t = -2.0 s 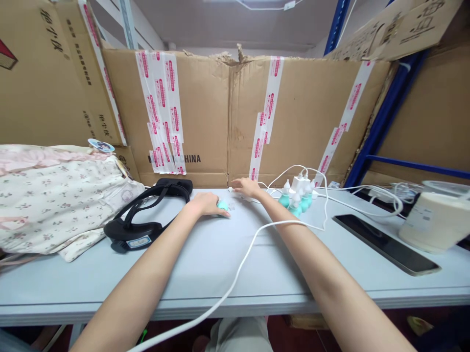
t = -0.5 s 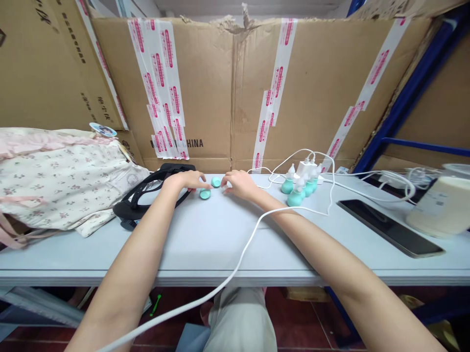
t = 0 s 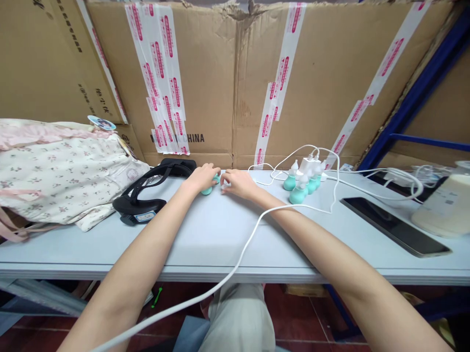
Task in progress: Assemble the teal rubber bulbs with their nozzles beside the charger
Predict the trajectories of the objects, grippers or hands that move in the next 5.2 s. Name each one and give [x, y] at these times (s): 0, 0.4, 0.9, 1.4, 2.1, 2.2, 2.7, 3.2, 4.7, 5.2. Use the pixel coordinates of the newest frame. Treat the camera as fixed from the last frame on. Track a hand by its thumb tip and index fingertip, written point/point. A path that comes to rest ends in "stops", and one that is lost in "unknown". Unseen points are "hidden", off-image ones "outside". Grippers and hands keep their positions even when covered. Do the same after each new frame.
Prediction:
clear plastic collar: [233, 186] [233, 186] [233, 186] [233, 186] [227, 188] [224, 188] [225, 188] hidden [225, 189] [225, 189]
white nozzle tip: hidden hidden hidden hidden hidden hidden hidden hidden [254, 158] [262, 165]
left hand: [216, 181]/[219, 175] [217, 182]/[220, 177] [214, 177]/[212, 175] [226, 179]/[227, 173] [226, 191]/[226, 183] [223, 191]/[222, 183] [225, 191]/[225, 182] [230, 192]/[228, 184] [214, 171]/[215, 171] [217, 174]/[217, 172]
right hand: [223, 191]/[223, 184] [228, 184]/[225, 178] [257, 179]/[251, 177] [259, 184]/[256, 180] [253, 182]/[255, 179] [252, 183]/[255, 179] [255, 180]/[256, 177] [255, 172]/[255, 169] [254, 159]/[252, 160] [262, 168]/[261, 166]

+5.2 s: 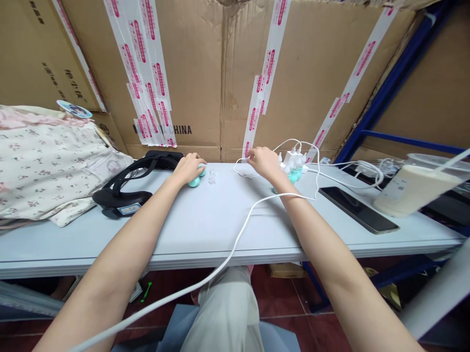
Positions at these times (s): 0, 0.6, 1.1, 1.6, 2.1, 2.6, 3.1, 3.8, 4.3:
teal rubber bulb: [276, 173] [276, 173] [276, 173] [276, 173] [276, 173] [276, 173] [270, 183] [222, 171] [220, 171]
white nozzle tip: [280, 158] [280, 158] [280, 158] [280, 158] [280, 158] [280, 158] [280, 159] [219, 149] [218, 147]
white nozzle tip: [248, 157] [231, 157] [229, 162] [236, 168] [247, 178] [249, 178] [249, 178] hidden hidden
left hand: [205, 167]/[205, 165] [229, 171]/[230, 162] [226, 165]/[227, 168] [225, 170]/[227, 162] [213, 169]/[214, 168] [213, 165]/[214, 167] [218, 167]/[219, 168] [228, 160]/[225, 160] [227, 159]/[224, 159]
right hand: [249, 160]/[248, 159] [230, 155]/[234, 157] [228, 154]/[228, 163] [233, 171]/[235, 168] [248, 181]/[246, 177] [277, 162]/[281, 158] [274, 164]/[280, 162] [251, 178]/[251, 177] [239, 174]/[240, 174]

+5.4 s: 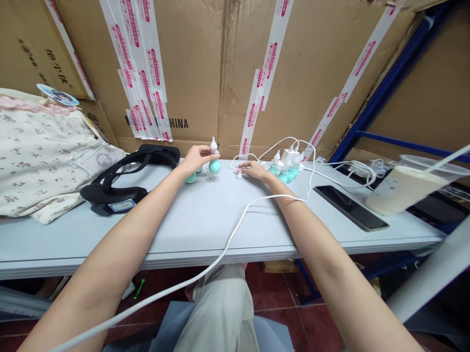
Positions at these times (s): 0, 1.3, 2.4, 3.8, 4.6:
teal rubber bulb: [214, 166] [212, 166] [210, 165] [218, 149] [208, 154]
white nozzle tip: [213, 144] [212, 145] [216, 143] [235, 150] [240, 176]
clear plastic collar: [214, 153] [212, 153] [214, 151] [224, 141] [214, 147]
left hand: [221, 157]/[218, 155] [218, 158]/[215, 156] [219, 156]/[217, 154] [237, 157]/[230, 152] [220, 157]/[217, 157]

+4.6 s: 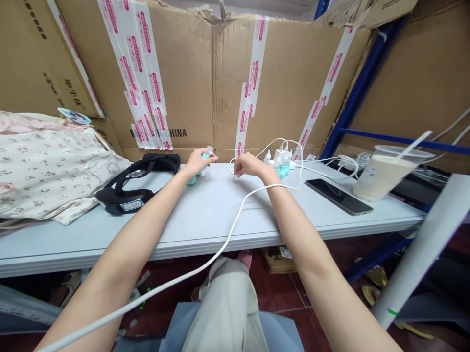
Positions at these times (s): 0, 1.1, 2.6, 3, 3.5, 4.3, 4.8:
teal rubber bulb: [205, 157] [207, 170] [190, 167] [186, 161] [195, 169] stops
clear plastic collar: [210, 151] [213, 155] [192, 153] [186, 146] [203, 154] [202, 156] [202, 158]
left hand: [216, 159]/[213, 160] [218, 169]/[215, 154] [200, 157]/[202, 160] [193, 151]/[193, 152] [206, 159]/[207, 158] [207, 163]/[206, 162] [208, 164]/[206, 164]
right hand: [240, 176]/[234, 175] [219, 158]/[219, 156] [222, 166]/[220, 168] [219, 178]/[217, 180] [220, 164]/[218, 164] [217, 180]/[217, 177] [222, 177]/[214, 175]

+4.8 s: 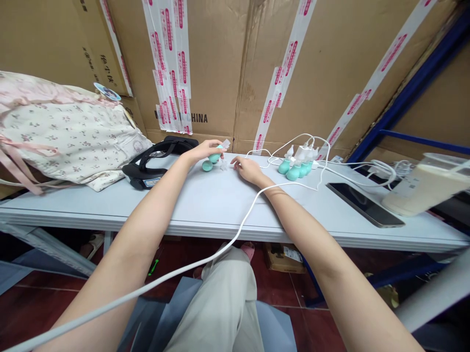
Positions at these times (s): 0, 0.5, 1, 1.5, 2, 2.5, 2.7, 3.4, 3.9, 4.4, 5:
teal rubber bulb: [214, 156] [223, 151] [230, 151] [223, 146] [219, 149] [214, 152] [215, 153] [216, 157] [205, 176] stops
clear plastic collar: [225, 144] [235, 146] [238, 150] [251, 139] [229, 174] [231, 176] [231, 176] [231, 176] [231, 176] [231, 176] [225, 175]
left hand: [229, 151]/[226, 151] [233, 153]/[227, 156] [239, 154]/[229, 154] [230, 141]/[227, 149] unknown
right hand: [240, 167]/[232, 164] [238, 146]/[235, 141] [237, 149]/[237, 147] [252, 135]/[249, 138] [226, 169]/[225, 167] [218, 158]/[221, 142] [217, 158]/[220, 142] [216, 164]/[217, 147] [204, 177]/[205, 161] [231, 180]/[228, 171] [225, 179]/[222, 170]

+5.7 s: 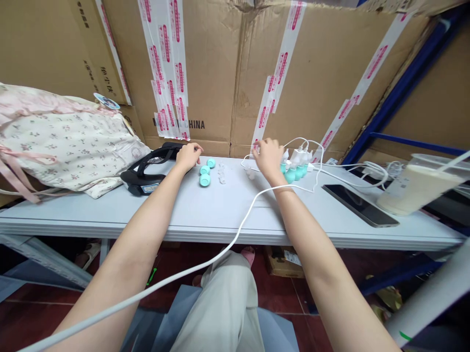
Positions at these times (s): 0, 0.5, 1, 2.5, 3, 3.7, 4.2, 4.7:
teal rubber bulb: [283, 168] [262, 156] [243, 144] [264, 148] [269, 148] [248, 145] [254, 152] [250, 151]
left hand: [198, 152]/[203, 153] [203, 149]/[206, 150] [252, 146]/[255, 135] [229, 146]/[228, 144] [216, 161]/[218, 155] [219, 148]/[204, 148] [218, 168]/[213, 160] [220, 167]/[211, 159]
right hand: [253, 148]/[255, 146] [284, 145]/[278, 135] [252, 137]/[255, 139] [260, 149]/[263, 149] [266, 144]/[270, 144] [247, 146]/[248, 146] [251, 148]/[252, 150] [250, 151]/[250, 150]

